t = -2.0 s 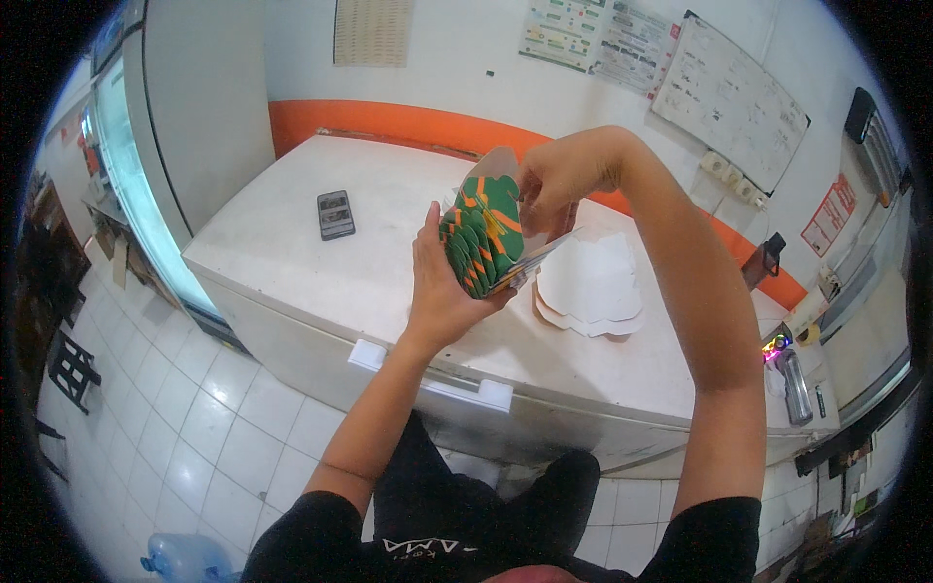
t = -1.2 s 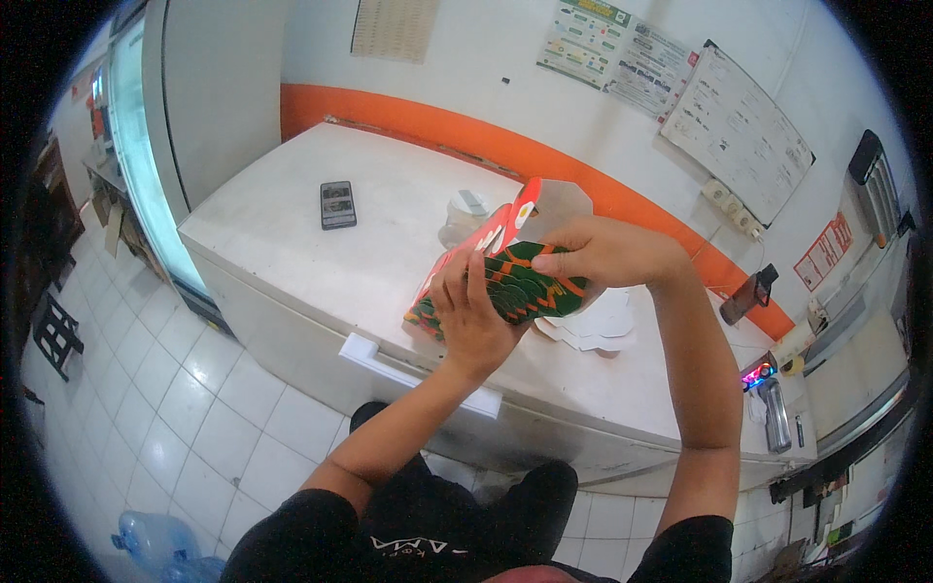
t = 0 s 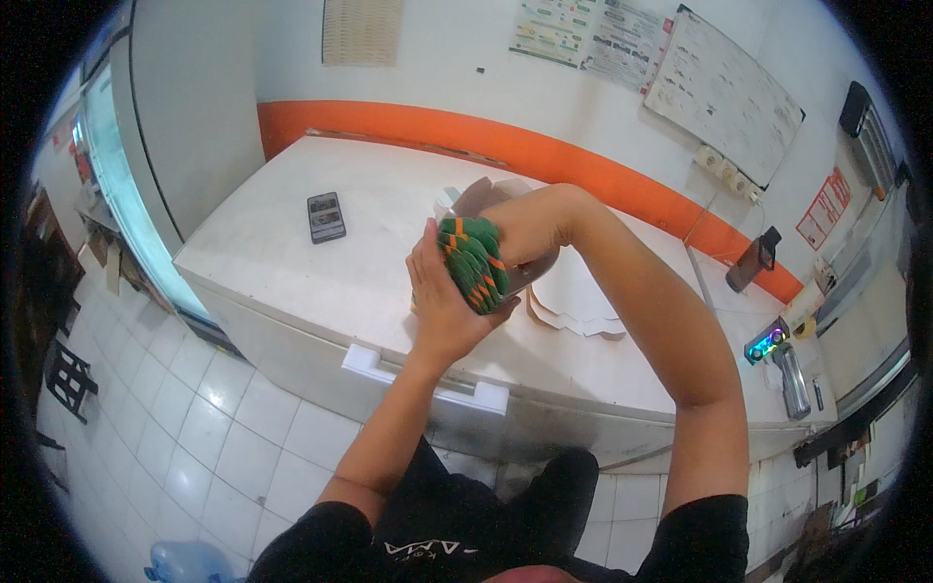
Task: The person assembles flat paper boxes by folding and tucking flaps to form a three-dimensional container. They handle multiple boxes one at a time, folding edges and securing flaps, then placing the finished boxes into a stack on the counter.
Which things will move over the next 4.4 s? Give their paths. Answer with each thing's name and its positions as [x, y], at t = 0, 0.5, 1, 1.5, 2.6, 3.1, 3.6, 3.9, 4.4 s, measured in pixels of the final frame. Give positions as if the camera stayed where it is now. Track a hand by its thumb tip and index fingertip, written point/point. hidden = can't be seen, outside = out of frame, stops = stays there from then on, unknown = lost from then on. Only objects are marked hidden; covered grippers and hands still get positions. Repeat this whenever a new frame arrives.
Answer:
colorful printed paper box: [569, 294] [569, 294] [580, 277] [593, 264] [539, 347] [537, 422] [523, 435] [519, 458] [520, 457]
left hand: [512, 301]/[425, 222] [488, 284]/[407, 206] [463, 288]/[386, 209] [508, 364]/[488, 324] [553, 394]/[554, 390] [546, 441]/[518, 388] [528, 435]/[516, 403] [534, 434]/[532, 415] [541, 434]/[538, 416]
right hand: [486, 282]/[475, 269] [480, 188]/[464, 176] [617, 305]/[629, 303] [645, 289]/[649, 292] [547, 467]/[529, 454] [580, 403]/[578, 390] [573, 411]/[573, 405] [566, 415]/[568, 406] [571, 422]/[571, 417]

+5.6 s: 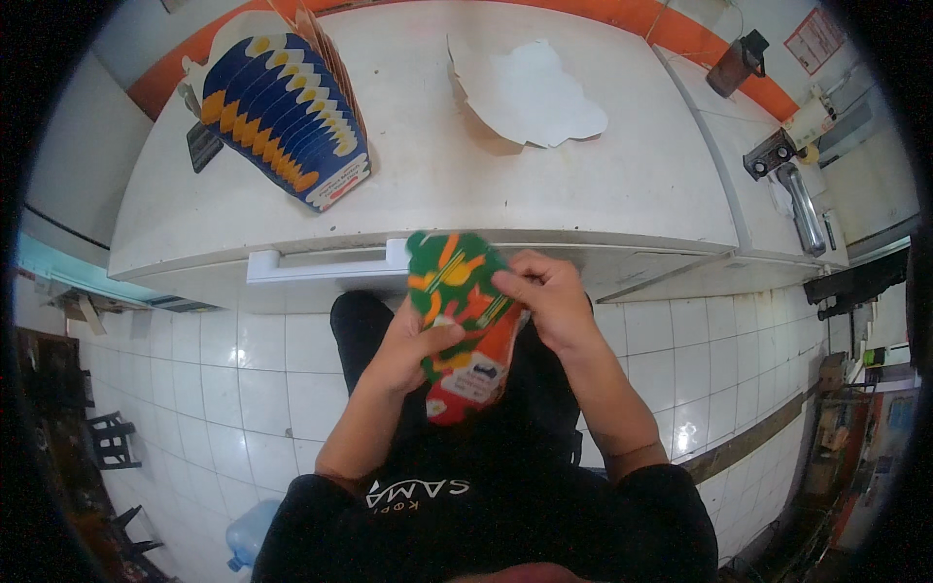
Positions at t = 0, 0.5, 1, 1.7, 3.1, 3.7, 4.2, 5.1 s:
colorful printed paper box: [466, 318] [477, 249] [458, 258] [455, 268] [483, 278] [525, 198] [513, 268] [466, 301]
left hand: [464, 320]/[463, 283] [475, 319]/[472, 296] [474, 307]/[450, 288] [464, 288]/[462, 265] [473, 302]/[480, 276] [482, 279]/[482, 265] [474, 259]/[448, 225] [476, 301]/[469, 262]
right hand: [500, 282]/[497, 277] [486, 310]/[489, 275] [487, 291]/[489, 274] [493, 292]/[512, 298] [506, 298]/[539, 212] [513, 270]/[525, 228] [564, 245]/[562, 219] [506, 283]/[485, 251]

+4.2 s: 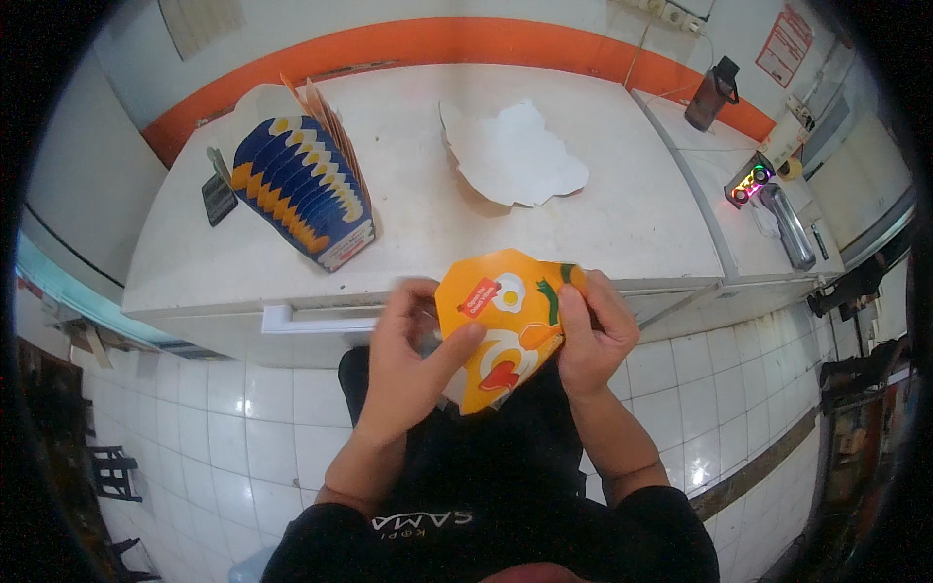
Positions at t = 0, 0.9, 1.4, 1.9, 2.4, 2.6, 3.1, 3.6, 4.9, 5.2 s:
colorful printed paper box: [503, 324] [465, 357] [480, 287] [465, 313] [461, 320] [458, 318] [458, 306] [457, 339] [215, 29] [272, 57]
left hand: [467, 317]/[445, 288] [473, 356]/[466, 321] [460, 360]/[461, 344] [493, 345]/[441, 322] [465, 337]/[452, 309] [463, 332]/[454, 308] [486, 339]/[478, 311] [464, 343]/[460, 324] [265, 128]/[254, 102] [258, 145]/[246, 135]
right hand: [548, 300]/[544, 277] [500, 338]/[480, 311] [537, 299]/[541, 270] [506, 321]/[504, 317] [491, 340]/[508, 343] [492, 335]/[506, 338] [495, 325]/[508, 320] [479, 361]/[493, 273] [218, 40]/outside [272, 79]/outside

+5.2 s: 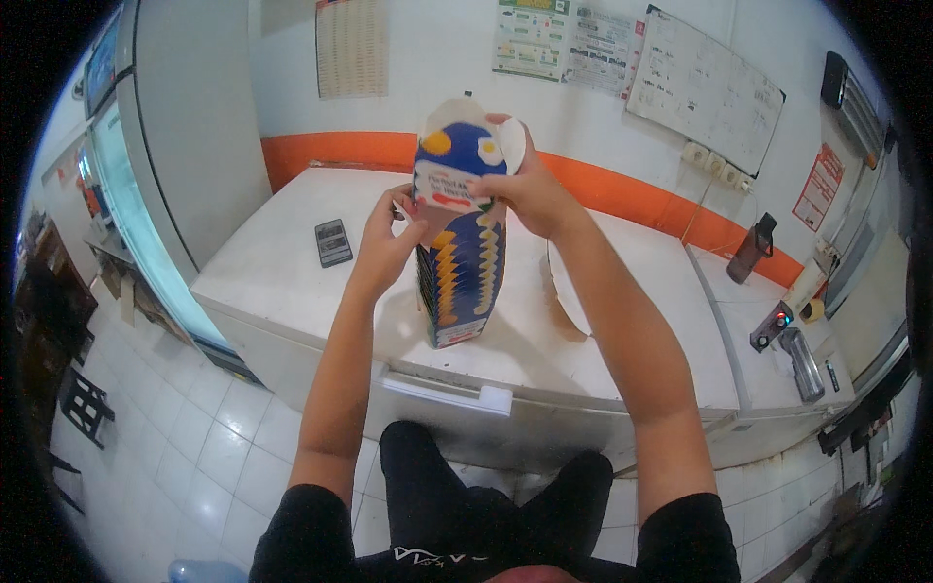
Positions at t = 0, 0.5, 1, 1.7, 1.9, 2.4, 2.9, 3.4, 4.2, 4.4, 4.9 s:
colorful printed paper box: [464, 163] [475, 188] [479, 194] [466, 213] [445, 217] [441, 219] [464, 227] stops
colorful printed paper box: [569, 291] [569, 291] [569, 291] [569, 291] [569, 291] [569, 291] [569, 291] [619, 282] [657, 218] [667, 204] [675, 228]
left hand: [425, 225]/[413, 211] [439, 237]/[421, 218] [438, 232]/[427, 215] [476, 303]/[412, 206] [485, 301]/[404, 221] [478, 289]/[400, 218] [439, 347]/[388, 314] [554, 281]/[531, 249] [558, 255]/[557, 250] [569, 254]/[574, 252] [596, 298]/[590, 285]
right hand: [470, 186]/[487, 120] [514, 230]/[482, 157] [496, 155]/[469, 114] [476, 261]/[457, 243] [466, 279]/[458, 257] [451, 263]/[445, 247] [630, 268]/[641, 258] [608, 291]/[611, 295] [628, 266]/[621, 258] [584, 279]/[590, 247] [629, 264]/[624, 260]

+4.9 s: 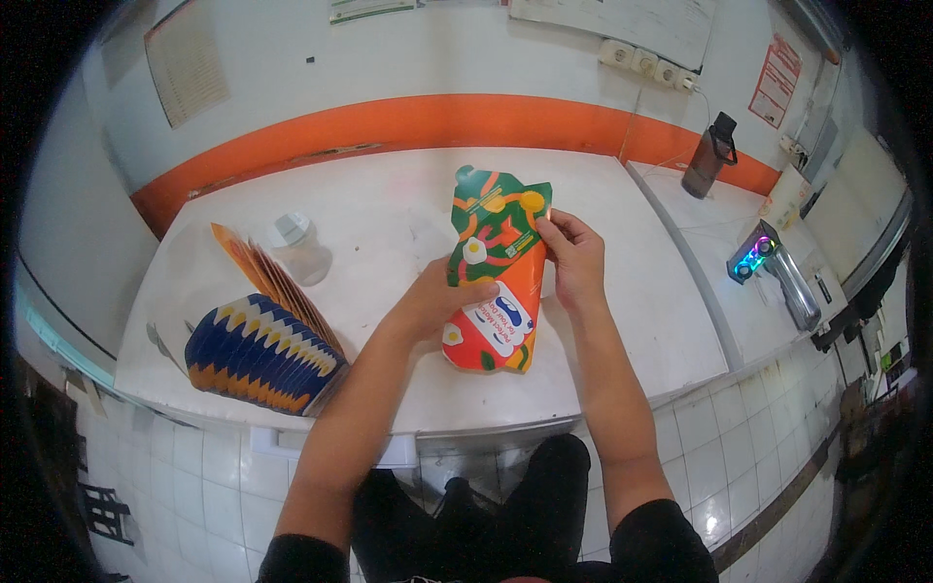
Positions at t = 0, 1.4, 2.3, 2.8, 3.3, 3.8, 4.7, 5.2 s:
colorful printed paper box: [496, 270] [440, 305] [423, 308] [396, 320] [392, 336] [422, 323] [475, 301] [454, 318]
left hand: [499, 284]/[493, 260] [451, 278]/[458, 273] [448, 282]/[459, 276] [457, 292]/[462, 280] [461, 294]/[468, 287] [468, 296]/[471, 277] [491, 297]/[490, 281] [483, 291]/[468, 272]
right hand: [541, 219]/[537, 212] [486, 258]/[484, 243] [501, 273]/[478, 272] [500, 263]/[472, 263] [493, 278]/[482, 259] [490, 297]/[485, 266] [525, 230]/[522, 246] [478, 276]/[475, 263]

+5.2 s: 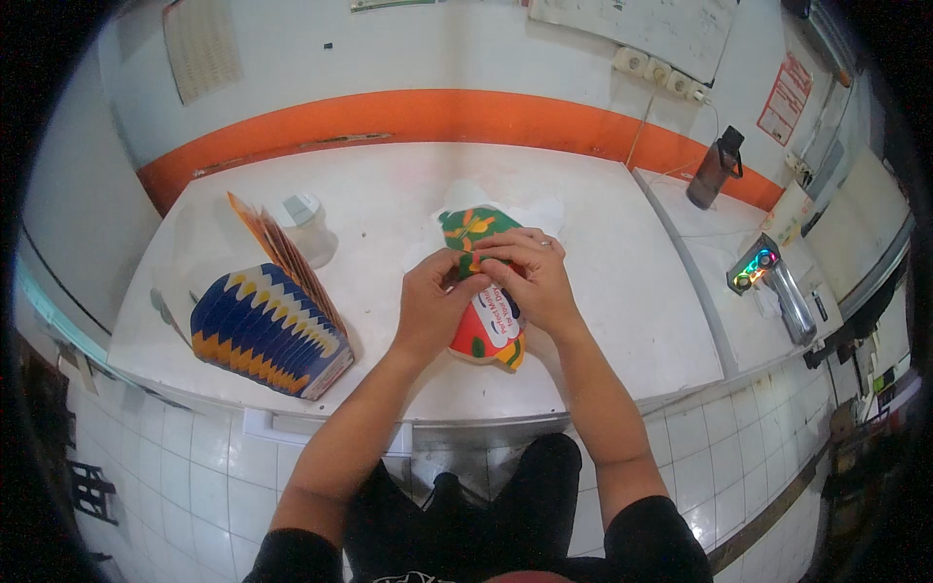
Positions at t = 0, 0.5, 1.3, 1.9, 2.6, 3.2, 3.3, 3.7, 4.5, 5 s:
colorful printed paper box: [485, 289] [480, 222] [453, 241] [472, 280] [508, 238] [486, 245] [475, 261] [479, 278] [476, 280] [465, 281]
left hand: [490, 281]/[476, 263] [500, 292]/[479, 266] [475, 268]/[470, 246] [477, 276]/[477, 256] [513, 306]/[510, 278] [467, 275]/[465, 253] [470, 275]/[451, 245] [480, 264]/[476, 255] [478, 267]/[477, 255] [480, 279]/[472, 253]
right hand: [486, 267]/[483, 255] [530, 246]/[531, 262] [491, 265]/[508, 267] [492, 305]/[505, 213] [540, 236]/[564, 195] [484, 271]/[480, 237] [486, 273]/[478, 242] [523, 248]/[520, 233] [534, 263]/[507, 252] [499, 259]/[482, 233]

